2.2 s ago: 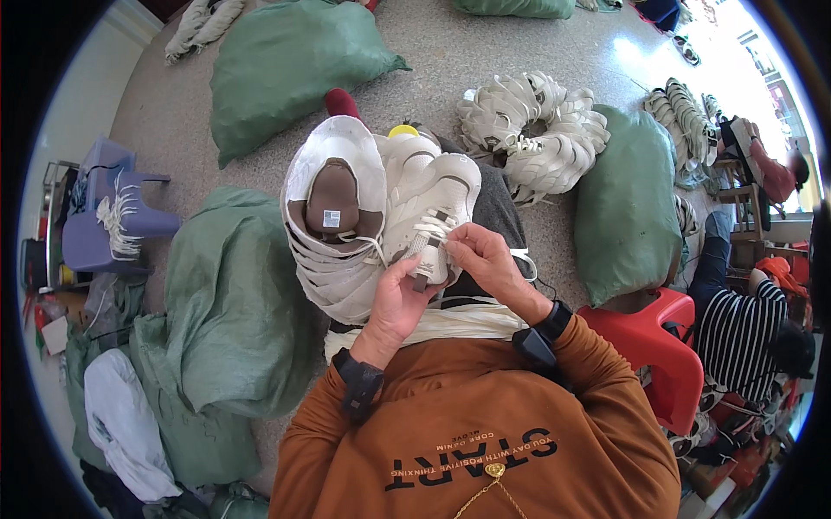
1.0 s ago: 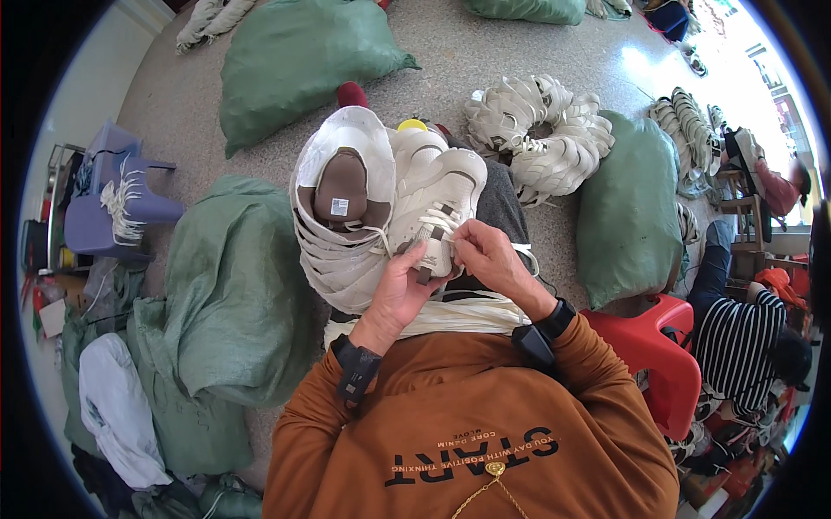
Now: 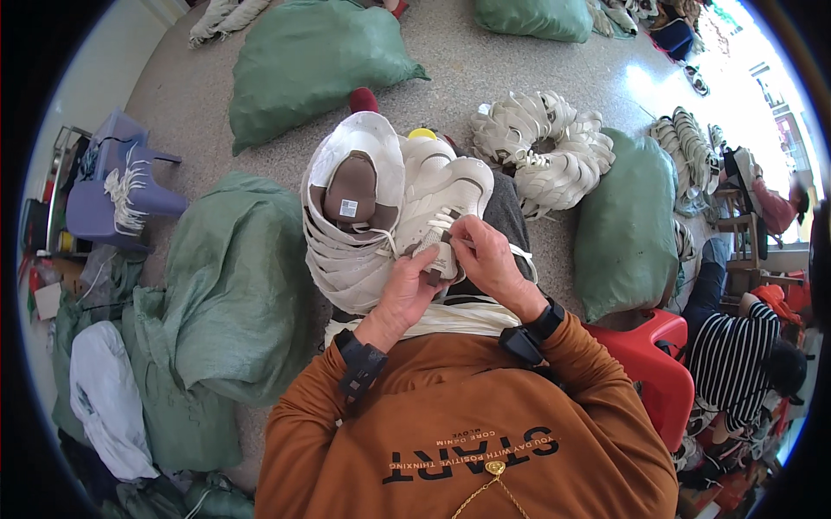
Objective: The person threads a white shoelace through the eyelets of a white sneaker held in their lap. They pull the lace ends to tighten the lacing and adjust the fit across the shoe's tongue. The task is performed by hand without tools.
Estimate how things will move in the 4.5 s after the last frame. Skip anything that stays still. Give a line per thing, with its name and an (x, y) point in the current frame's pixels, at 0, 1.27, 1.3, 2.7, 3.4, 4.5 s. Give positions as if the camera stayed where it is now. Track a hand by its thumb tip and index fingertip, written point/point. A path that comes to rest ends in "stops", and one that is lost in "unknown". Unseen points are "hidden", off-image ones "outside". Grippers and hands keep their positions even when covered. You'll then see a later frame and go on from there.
left hand: (436, 250)/(441, 233) (423, 270)/(427, 254) (425, 261)/(430, 246) (379, 217)/(386, 212) (195, 154)/(193, 156) (423, 224)/(416, 220)
right hand: (457, 242)/(456, 232) (470, 259)/(478, 260) (469, 263)/(476, 264) (524, 235)/(514, 253) (650, 260)/(641, 266) (471, 247)/(467, 247)

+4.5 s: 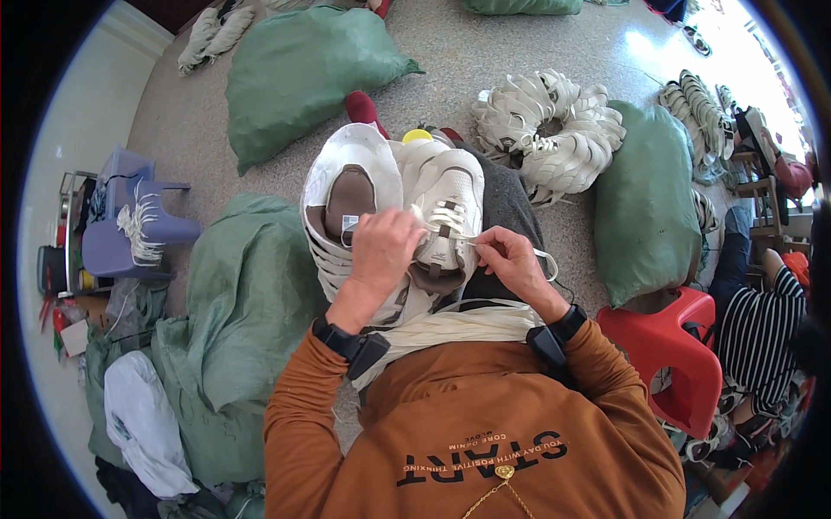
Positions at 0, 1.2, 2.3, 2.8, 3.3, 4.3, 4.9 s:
left hand: (426, 231)/(418, 229) (448, 254)/(451, 258) (312, 244)/(316, 244) (347, 306)/(341, 299) (419, 236)/(419, 218) (413, 221)/(405, 215) (430, 230)/(419, 213)
right hand: (479, 248)/(476, 248) (463, 265)/(471, 239) (464, 252)/(476, 247) (465, 247)/(472, 227) (442, 235)/(440, 230) (543, 255)/(543, 244) (477, 272)/(493, 276)

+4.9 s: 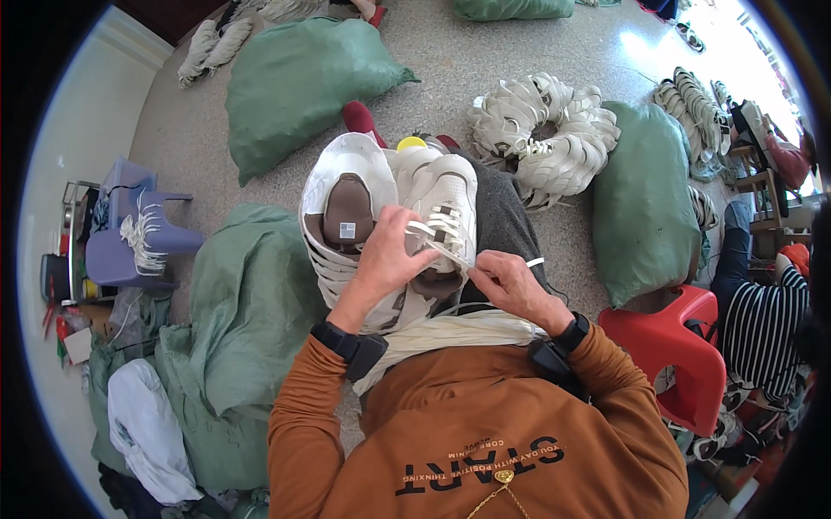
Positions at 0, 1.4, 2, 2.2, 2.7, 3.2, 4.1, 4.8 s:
left hand: (425, 235)/(415, 218) (245, 226)/(252, 220) (247, 240)/(246, 237) (268, 241)/(270, 245) (388, 262)/(384, 251) (417, 257)/(417, 250) (417, 258)/(417, 242) (440, 326)/(441, 314)
right hand: (473, 275)/(488, 279) (643, 218)/(635, 244) (614, 224)/(603, 221) (568, 245)/(558, 238) (498, 254)/(495, 244) (475, 280)/(474, 277) (478, 264)/(473, 251) (485, 269)/(481, 261)

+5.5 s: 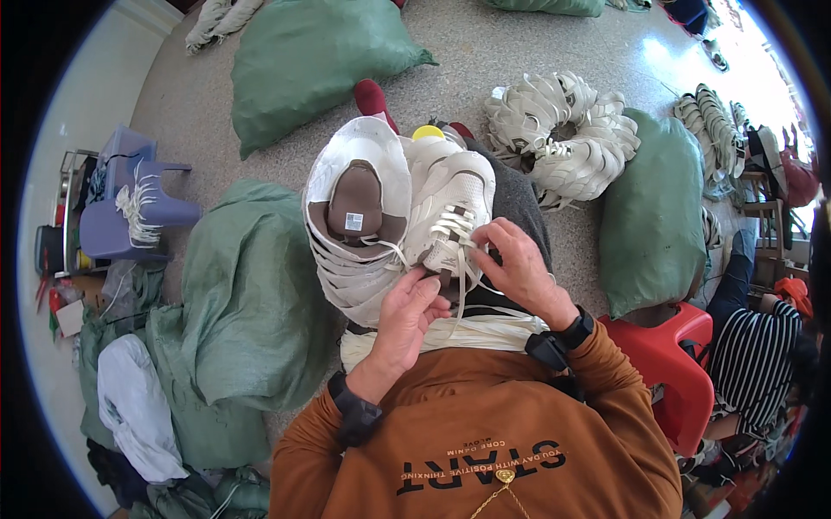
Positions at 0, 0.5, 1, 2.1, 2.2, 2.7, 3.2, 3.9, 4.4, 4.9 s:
white sneaker upper: (453, 221) (453, 221) (464, 223) stops
white shoelace: (454, 239) (456, 238) (466, 245) (472, 259) (471, 257) (477, 259) (484, 247) (471, 258) (468, 251) (466, 253)
left hand: (435, 283)/(438, 269) (443, 256)/(451, 244) (443, 256)/(452, 243) (440, 249)/(453, 239) (438, 249)/(449, 238) (436, 248)/(452, 237) (431, 240)/(451, 231) stops
right hand: (481, 251)/(480, 240) (478, 259)/(478, 248) (489, 265)/(493, 257) (539, 281)/(532, 290) (531, 273)/(523, 282) (598, 284)/(590, 305) (566, 283)/(563, 277) (450, 233)/(441, 226) (488, 231)/(480, 220) (461, 217)/(448, 205)

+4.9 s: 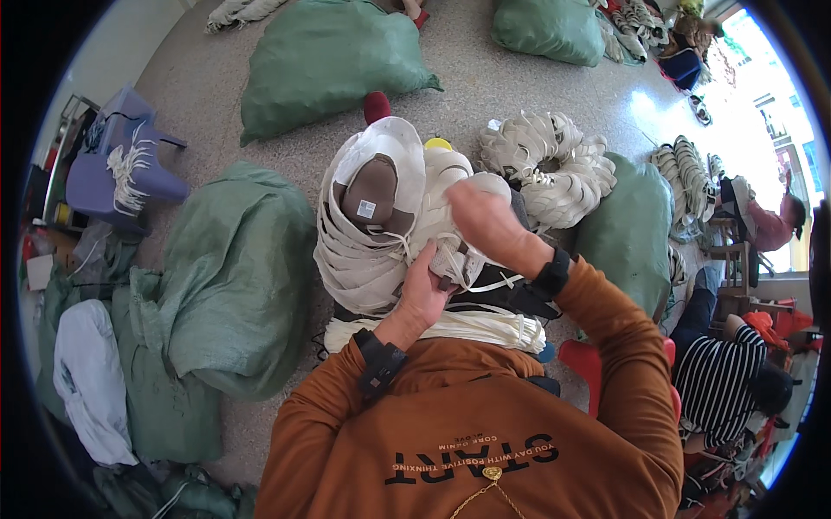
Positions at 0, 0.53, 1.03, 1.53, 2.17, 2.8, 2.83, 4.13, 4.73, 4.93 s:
left hand: (430, 239)/(448, 235) (431, 239)/(448, 233) (433, 240)/(450, 235) (432, 240)/(449, 236) (459, 259)/(454, 241) (469, 270)/(464, 249) stops
right hand: (462, 219)/(453, 207) (465, 212)/(448, 205) (459, 230)/(449, 224) (543, 74)/(526, 66) (489, 249)/(490, 241) (480, 249)/(479, 239) (480, 247)/(479, 236) (489, 251)/(485, 241) (484, 261)/(485, 255) (485, 253)/(484, 247)

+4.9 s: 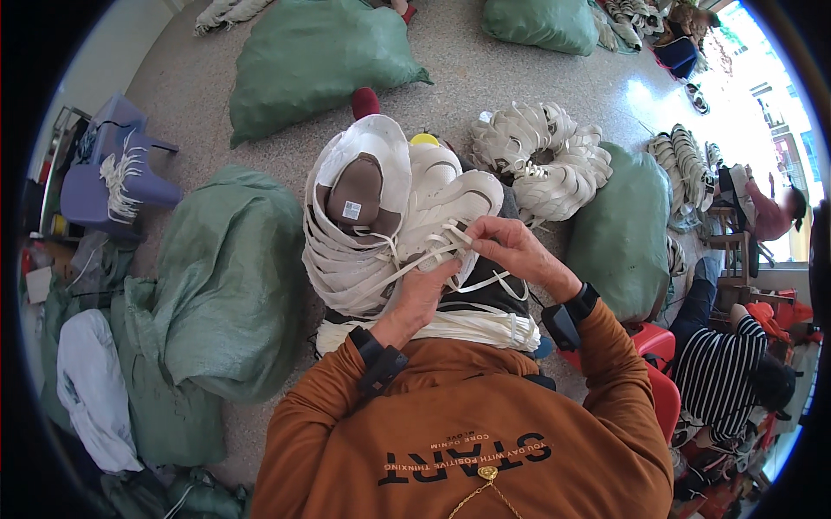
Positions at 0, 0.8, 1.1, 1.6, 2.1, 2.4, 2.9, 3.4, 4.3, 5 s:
white shoelace: (453, 243) (464, 244) (471, 245) (456, 240) (468, 245) (459, 242) (457, 245) (454, 240) stops
left hand: (457, 264)/(452, 247) (455, 263)/(448, 241) (455, 262)/(447, 241) (455, 261)/(448, 240) (450, 256)/(446, 239) (433, 235)/(440, 230) (442, 235)/(454, 231) (445, 244)/(447, 233) (449, 238)/(451, 230) (453, 245)/(448, 226)
right hand: (473, 251)/(472, 245) (501, 264)/(484, 262) (537, 240)/(530, 246) (472, 251)/(480, 256) (560, 273)/(558, 278) (481, 236)/(476, 231) (467, 246)/(467, 239) (460, 233)/(466, 228) (460, 234)/(466, 230) (454, 228)/(464, 225)

